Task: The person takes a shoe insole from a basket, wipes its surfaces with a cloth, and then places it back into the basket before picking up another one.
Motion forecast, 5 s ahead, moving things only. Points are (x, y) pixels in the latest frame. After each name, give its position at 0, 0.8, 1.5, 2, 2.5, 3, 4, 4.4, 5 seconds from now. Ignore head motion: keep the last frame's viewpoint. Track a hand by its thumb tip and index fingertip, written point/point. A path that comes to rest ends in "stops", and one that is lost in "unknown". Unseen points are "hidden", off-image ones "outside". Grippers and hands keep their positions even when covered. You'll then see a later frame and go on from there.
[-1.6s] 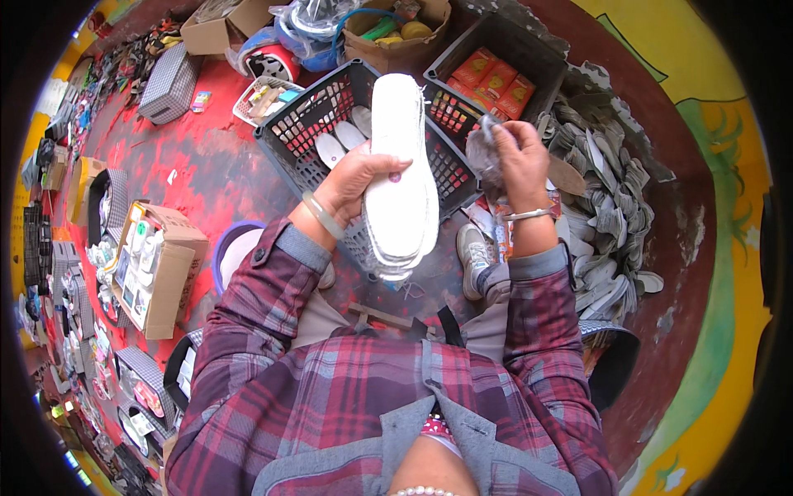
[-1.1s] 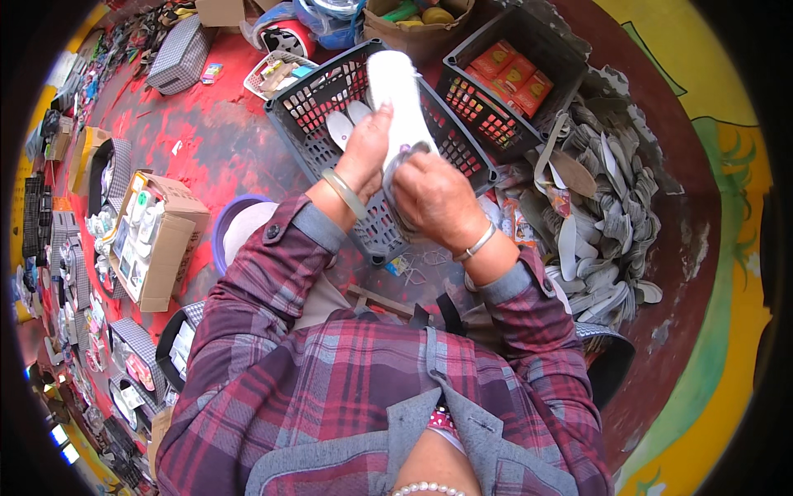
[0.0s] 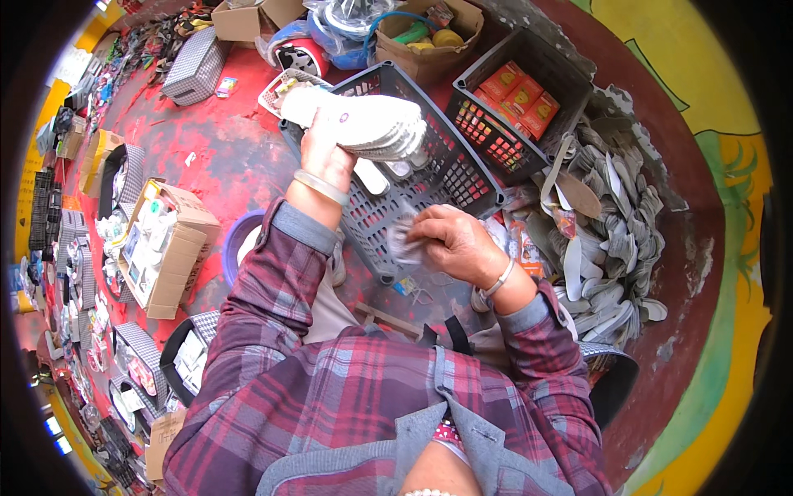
stack of white insoles: (353, 124) (492, 123) (447, 255) (444, 256) (435, 245) (447, 224) (446, 263) (441, 263) (430, 239)
gray cloth: (404, 238) (505, 185) (523, 229) (510, 250) (490, 256) (491, 236) (509, 274) (500, 268) (494, 235)
left hand: (324, 103)/(343, 97) (381, 106)/(396, 101) (444, 259)/(468, 251) (440, 244)/(470, 247) (445, 246)/(462, 242) (458, 238)/(461, 204) (436, 278)/(468, 269) (441, 270)/(463, 260) (435, 243)/(446, 221)
right hand: (434, 235)/(416, 228) (537, 140)/(522, 125) (515, 190)/(511, 166) (491, 210)/(483, 176) (475, 199)/(464, 179) (488, 180)/(485, 165) (489, 252)/(475, 200) (481, 253)/(471, 190) (500, 201)/(498, 191)

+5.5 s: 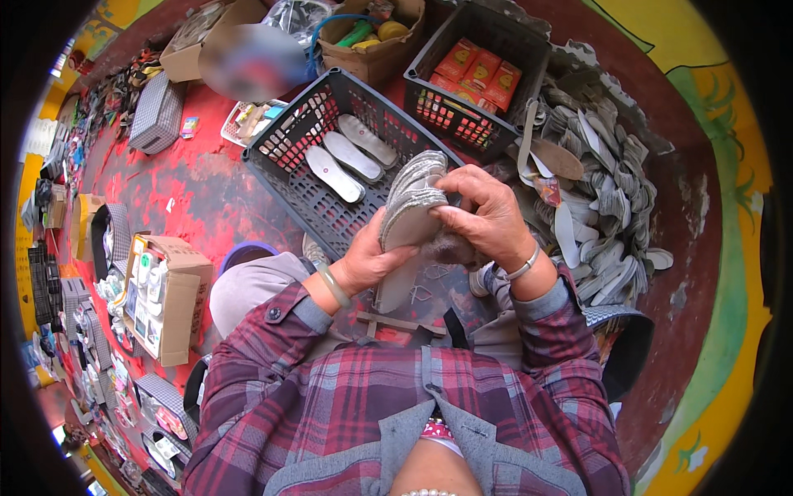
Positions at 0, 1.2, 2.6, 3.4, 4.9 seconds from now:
stack of white insoles: (409, 223) (415, 236) (405, 263) (405, 251) (390, 207)
gray cloth: (454, 248) (462, 240) (457, 256) (423, 150) (384, 126)
left hand: (415, 250)/(414, 203) (424, 254)/(423, 210) (391, 232)/(427, 235) (397, 207)/(429, 218) (365, 149)/(398, 151)
right hand: (441, 213)/(440, 187) (448, 195)/(454, 177) (436, 180)/(405, 183) (424, 163)/(422, 145) (418, 146)/(395, 131)

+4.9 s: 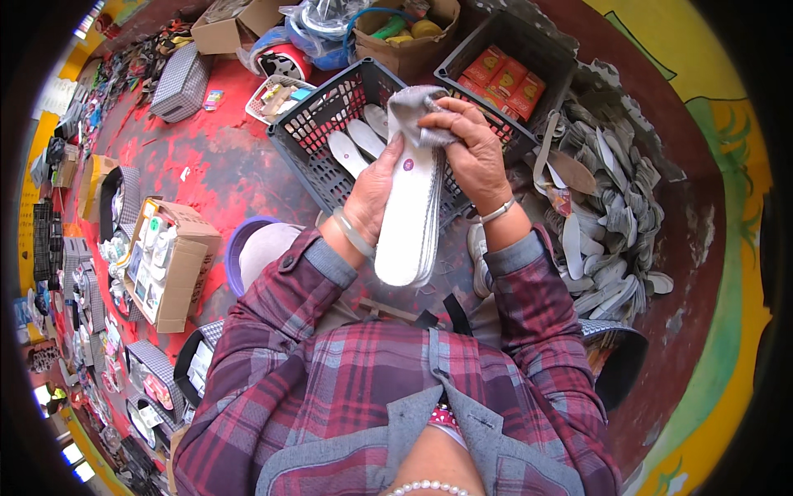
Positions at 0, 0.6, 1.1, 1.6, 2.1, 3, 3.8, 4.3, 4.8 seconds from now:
stack of white insoles: (413, 192) (349, 152) (409, 182) (448, 191) (389, 150) (376, 143) (438, 204) (439, 190) (422, 175)
gray cloth: (419, 114) (438, 220) (446, 218) (465, 213) (484, 208) (485, 191) (505, 139) (475, 140) (455, 156)
left hand: (396, 134)/(427, 140) (311, 123)/(338, 119) (396, 140)/(406, 142) (401, 146)/(448, 146) (345, 114)/(379, 108) (335, 111)/(375, 103) (437, 170)/(455, 164) (436, 194)/(439, 167) (430, 191)/(423, 160)
right hand: (448, 137)/(429, 120) (463, 225)/(446, 222) (425, 183)/(420, 175) (452, 179)/(424, 176) (463, 180)/(455, 177) (489, 162)/(479, 162) (512, 136)/(516, 129) (509, 168)/(487, 153) (504, 164)/(476, 141)

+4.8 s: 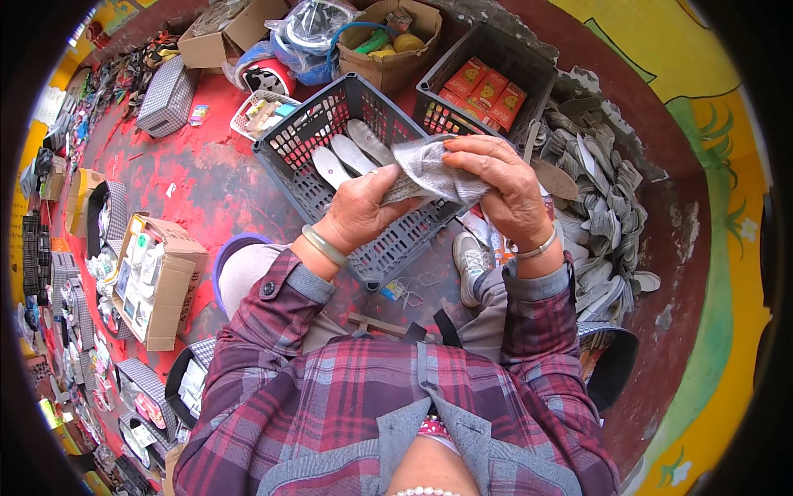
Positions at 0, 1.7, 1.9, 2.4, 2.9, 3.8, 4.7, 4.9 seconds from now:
stack of white insoles: (406, 190) (340, 159) (358, 166) (337, 156) (338, 153) (389, 127) (374, 150) (419, 207)
gray cloth: (439, 170) (461, 211) (398, 161) (448, 235) (383, 197) (423, 266) (366, 197) (400, 178)
left hand: (414, 205)/(408, 175) (296, 126)/(322, 115) (317, 133)/(344, 126) (285, 128)/(309, 117) (291, 130)/(316, 120) (304, 130)/(375, 109) (350, 137)/(401, 153) (405, 179)/(441, 193)
right hand: (486, 176)/(459, 155) (476, 206)/(453, 189) (439, 191)/(411, 155) (464, 226)/(443, 214) (421, 227)/(397, 218) (431, 196)/(394, 188) (396, 241)/(380, 234) (431, 197)/(424, 186)

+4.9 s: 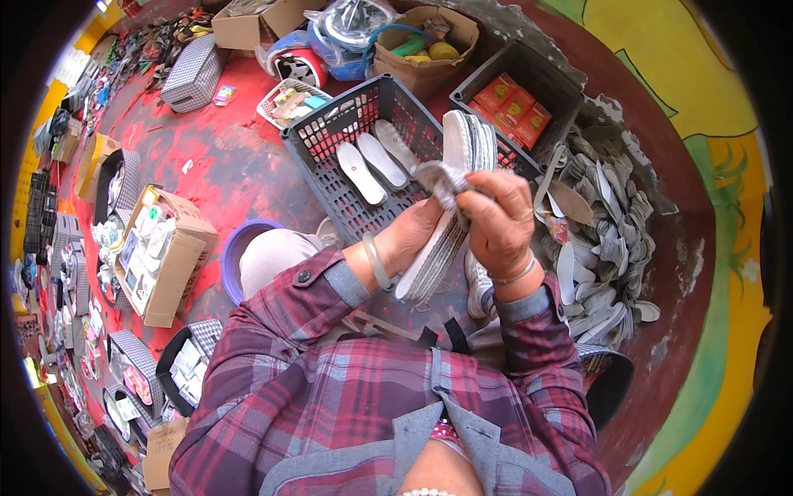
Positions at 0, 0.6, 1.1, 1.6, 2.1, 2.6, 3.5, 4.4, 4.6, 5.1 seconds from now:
stack of white insoles: (451, 213) (460, 215) (393, 155) (429, 194) (384, 161) (398, 159) (468, 238) (490, 184) (453, 201) (449, 167)
gray cloth: (442, 182) (495, 135) (367, 266) (466, 136) (399, 224) (482, 171) (549, 168) (460, 169) (483, 179) (543, 182)
left hand: (442, 184)/(472, 202) (455, 206)/(469, 215) (374, 126)/(407, 150) (422, 159)/(450, 174) (354, 138)/(395, 140) (370, 126)/(412, 146) (468, 238)/(474, 226) (443, 217)/(431, 203) (449, 221)/(436, 196) (438, 194)/(422, 176)
right hand: (469, 205)/(466, 194) (518, 174)/(507, 156) (418, 280)/(410, 281) (467, 169)/(458, 152) (412, 255)/(398, 247) (497, 187)/(495, 160) (566, 152)/(566, 143) (456, 201)/(447, 187) (497, 189)/(492, 170) (548, 178)/(554, 164)

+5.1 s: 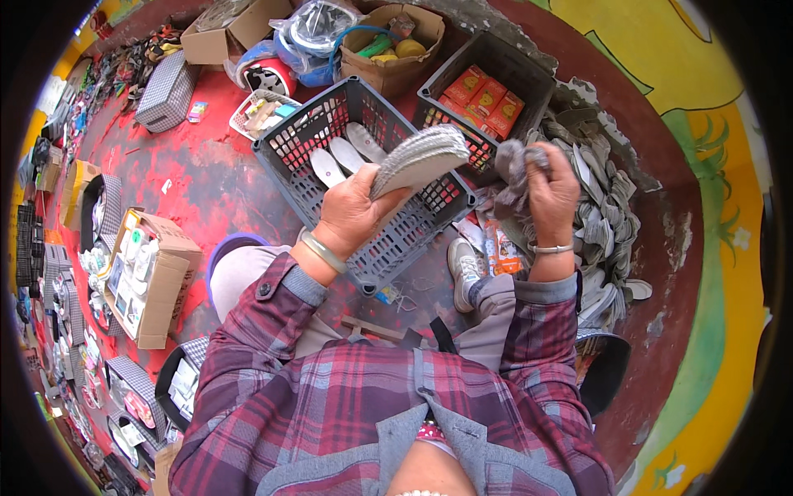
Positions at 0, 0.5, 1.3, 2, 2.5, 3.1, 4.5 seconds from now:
stack of white insoles: (416, 165) (404, 164) (400, 184) (346, 160) (398, 161) (380, 177) (414, 216)
gray cloth: (514, 171) (501, 189) (464, 128) (425, 245) (438, 256) (475, 186) (509, 143)
left hand: (407, 193)/(390, 176) (401, 188)/(386, 169) (390, 158)/(414, 165) (333, 142)/(351, 138) (363, 145)/(394, 143) (346, 142)/(400, 156) (398, 170)/(437, 204)
right hand: (520, 166)/(525, 151) (512, 175)/(511, 163) (482, 133)/(481, 117) (431, 237)/(420, 236) (417, 201)/(401, 191) (510, 149)/(489, 144) (505, 143)/(513, 123)

